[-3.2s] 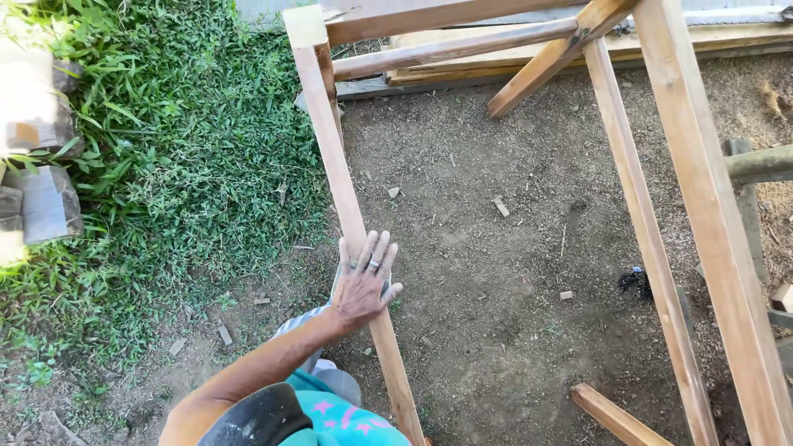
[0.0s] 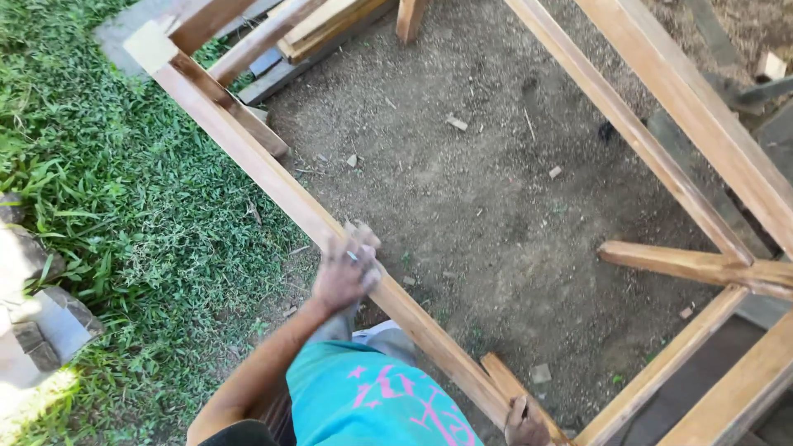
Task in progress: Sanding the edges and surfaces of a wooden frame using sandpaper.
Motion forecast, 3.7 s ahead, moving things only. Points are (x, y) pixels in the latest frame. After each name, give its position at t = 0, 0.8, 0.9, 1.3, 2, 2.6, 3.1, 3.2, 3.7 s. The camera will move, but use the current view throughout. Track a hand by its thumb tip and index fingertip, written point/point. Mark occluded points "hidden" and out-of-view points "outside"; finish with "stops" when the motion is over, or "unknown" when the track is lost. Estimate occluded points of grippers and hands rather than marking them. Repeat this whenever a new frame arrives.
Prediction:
small gray folded sandpaper: (357, 249) (431, 333) (437, 339) (419, 330) outside (504, 397) outside outside outside
left hand: (375, 273)/(370, 240) (441, 332)/(437, 300) (447, 338)/(445, 310) (413, 310)/(420, 285) (385, 259)/(335, 258) (370, 259)/(337, 256) (398, 224)/(365, 218) (405, 218)/(372, 210) (408, 231)/(373, 218)
right hand: (524, 395)/(515, 398) (523, 393)/(521, 386) (509, 384)/(511, 372) (413, 338)/(429, 309) outside (480, 397)/(511, 381) outside outside outside

